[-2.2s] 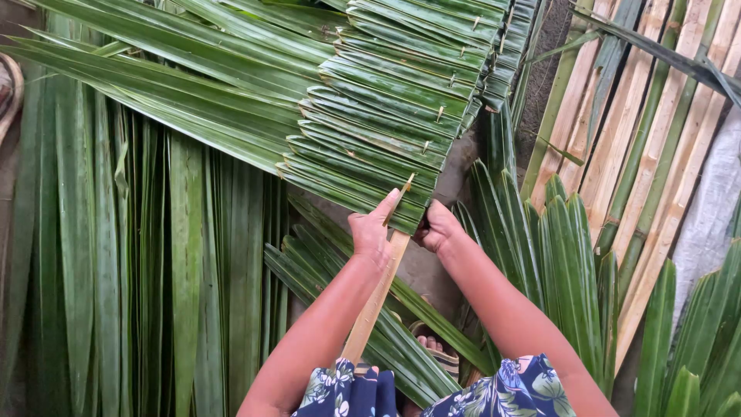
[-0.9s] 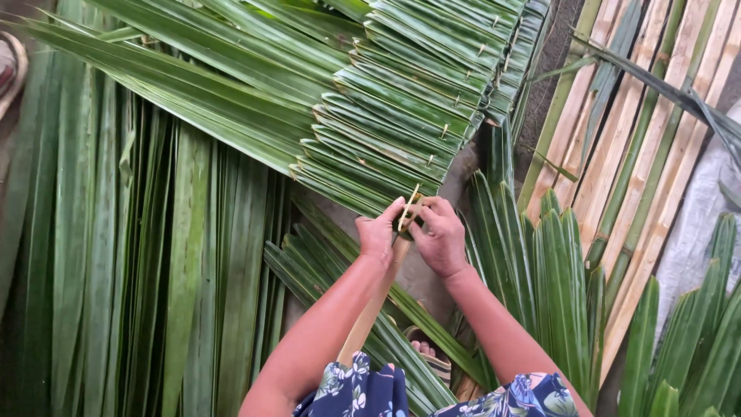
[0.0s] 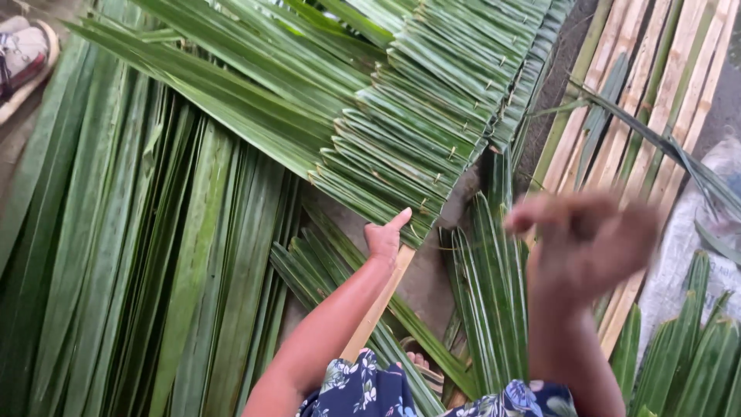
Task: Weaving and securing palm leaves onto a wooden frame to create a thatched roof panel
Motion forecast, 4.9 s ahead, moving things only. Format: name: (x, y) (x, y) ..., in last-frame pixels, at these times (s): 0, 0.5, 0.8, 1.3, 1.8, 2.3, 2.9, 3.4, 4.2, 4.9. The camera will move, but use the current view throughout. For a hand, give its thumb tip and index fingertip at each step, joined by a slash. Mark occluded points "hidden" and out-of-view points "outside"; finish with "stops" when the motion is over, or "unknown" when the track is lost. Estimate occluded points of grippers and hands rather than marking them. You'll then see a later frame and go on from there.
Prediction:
palm thatch panel on bamboo slat: (399, 116) (401, 117) (403, 116) (402, 115) (404, 111) (404, 114) (402, 108) (405, 105) (441, 89) (439, 118)
thin tan binding strip: (463, 241) (409, 197) (428, 202) (415, 199) (411, 189) (392, 224) (421, 182) stops
left hand: (408, 210)/(384, 223) (389, 196)/(372, 206) (388, 200)/(375, 205) (394, 192)/(381, 196) (417, 216)/(419, 229) (415, 204)/(430, 237) (393, 198)/(386, 206) (390, 198)/(382, 216) (418, 252)/(414, 262) (419, 253)/(424, 252)
right hand: (560, 194)/(633, 187) (407, 173)/(408, 167) (385, 185)/(383, 180) (395, 179)/(395, 169) (404, 219)/(400, 247) (388, 261)/(397, 295) (426, 173)/(431, 163) (404, 174)/(415, 160) (472, 184)/(469, 181) (495, 319)/(519, 307)

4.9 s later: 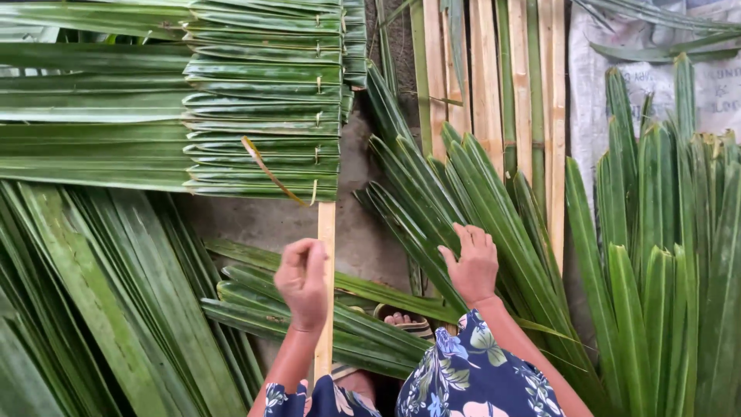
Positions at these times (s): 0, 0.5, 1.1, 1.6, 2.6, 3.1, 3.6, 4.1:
long green palm leaf: (492, 220) (492, 220) (492, 220) (492, 220) (492, 220) (492, 220) (495, 228) (441, 291)
left hand: (315, 246)/(320, 244) (366, 252)/(369, 252) (265, 278)/(294, 288) (370, 329)/(372, 334) (356, 310)/(359, 310) (376, 297)/(379, 300) (357, 297)/(361, 302) (419, 278)/(413, 265)
right hand: (441, 249)/(456, 227) (452, 246)/(460, 226) (404, 341)/(399, 329) (375, 360)/(379, 355) (497, 249)/(507, 232) (491, 243)/(509, 226) (494, 234)/(516, 230) (458, 294)/(457, 295)

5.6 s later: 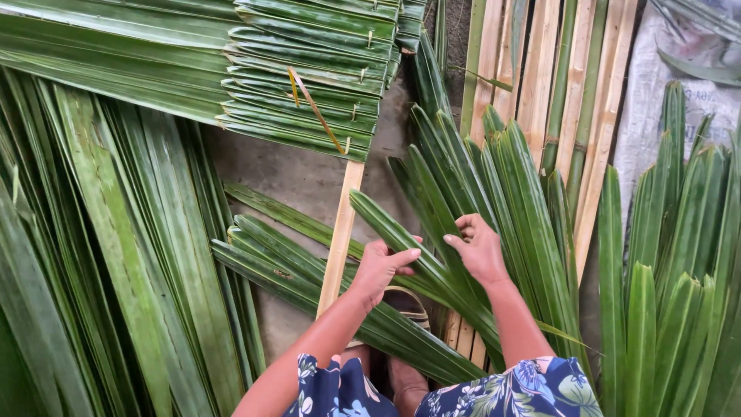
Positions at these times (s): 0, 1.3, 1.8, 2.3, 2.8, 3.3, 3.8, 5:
long green palm leaf: (428, 266) (448, 267) (414, 272) (414, 272) (329, 257) (335, 189) stops
long green palm leaf: (446, 220) (472, 230) (445, 250) (442, 254) (384, 215) (364, 183) (365, 177) (371, 179)
left hand: (423, 253)/(420, 242) (423, 244)/(420, 240) (428, 249)/(423, 245) (423, 251)/(418, 244) (310, 202)/(302, 203) (302, 178)/(296, 180) (304, 175)/(299, 175) (343, 169)/(333, 169)
right hand: (449, 239)/(460, 224) (485, 219)/(468, 219) (437, 259)/(438, 251) (431, 266)/(435, 262) (388, 231)/(400, 222) (370, 197)/(371, 189) (376, 189)/(372, 175) (387, 203)/(390, 180)

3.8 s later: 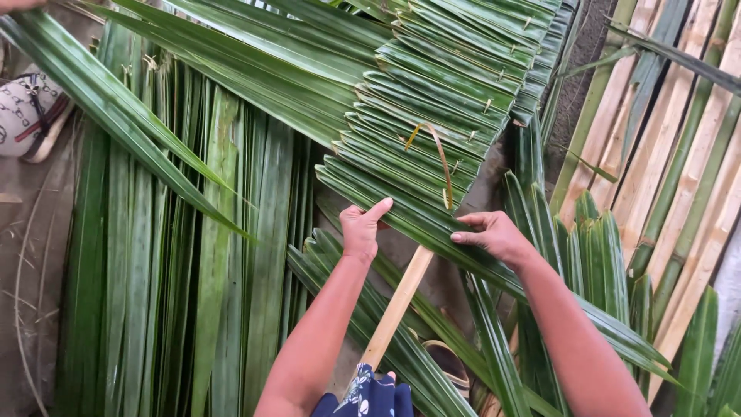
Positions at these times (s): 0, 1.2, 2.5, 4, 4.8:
palm thatch panel on bamboo slat: (423, 98) (423, 98) (423, 98) (411, 116) (413, 116)
long green palm leaf: (434, 234) (440, 237) (397, 217) (368, 207) (367, 209)
long green palm leaf: (440, 224) (447, 228) (402, 204) (372, 193) (372, 193)
left hand: (381, 205)/(375, 204) (424, 211)/(414, 209) (403, 215)/(395, 230) (429, 220)/(415, 216) (428, 214)/(414, 224)
right hand: (453, 239)/(451, 224) (458, 255)/(466, 233) (427, 216)/(431, 216) (449, 219)/(455, 215) (431, 257)/(422, 265)

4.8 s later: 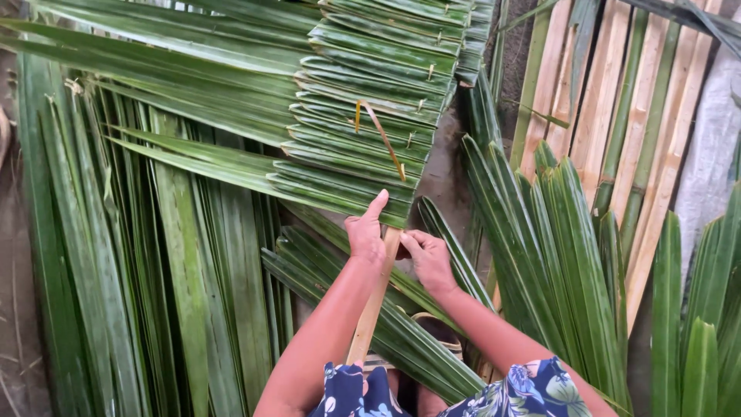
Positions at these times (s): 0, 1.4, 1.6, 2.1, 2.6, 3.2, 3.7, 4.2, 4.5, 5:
long green palm leaf: (330, 199) (326, 197) (326, 198) (326, 196) (329, 194) (328, 184) (330, 182) stops
long green palm leaf: (332, 183) (329, 180) (329, 182) (329, 181) (332, 179) (332, 169) stops
left hand: (390, 194)/(380, 206) (388, 192)/(374, 193) (388, 193)/(373, 192) (383, 201)/(370, 206) (389, 187)/(373, 204) (400, 183)/(390, 188) (394, 181)/(383, 184) (392, 178)/(385, 189) (392, 182)/(384, 192) (399, 181)/(387, 188)
right hand: (400, 235)/(393, 245) (413, 168)/(405, 173) (410, 170)/(404, 175) (421, 179)/(415, 183) (404, 202)/(400, 204) (409, 190)/(403, 206) (413, 183)/(404, 194) (398, 221)/(405, 213) (400, 215)/(405, 206) (404, 208)/(409, 200)

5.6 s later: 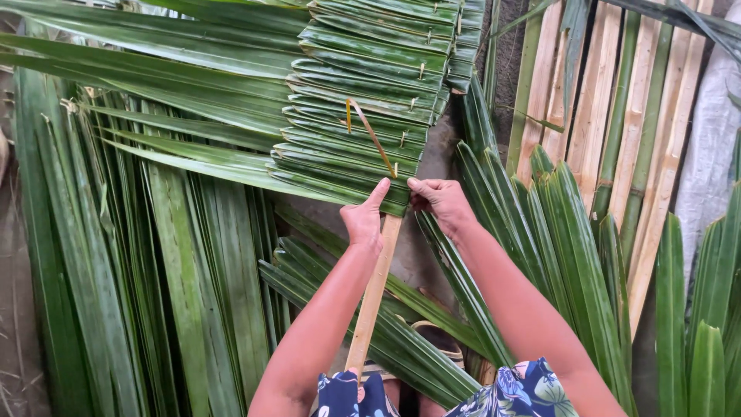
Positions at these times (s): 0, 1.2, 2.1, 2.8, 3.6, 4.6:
thin tan binding strip: (372, 134) (371, 135) (453, 178) (414, 205) (383, 178) (380, 183)
long green palm leaf: (324, 188) (321, 192) (319, 185) (320, 184) (311, 183) (308, 183)
long green palm leaf: (328, 174) (323, 178) (320, 172) (322, 171) (313, 171) (310, 170)
right hand: (408, 182)/(408, 189) (342, 133)/(346, 127) (402, 171)/(402, 170) (395, 173)/(395, 173) (430, 165)/(425, 164) (403, 189)/(404, 198)

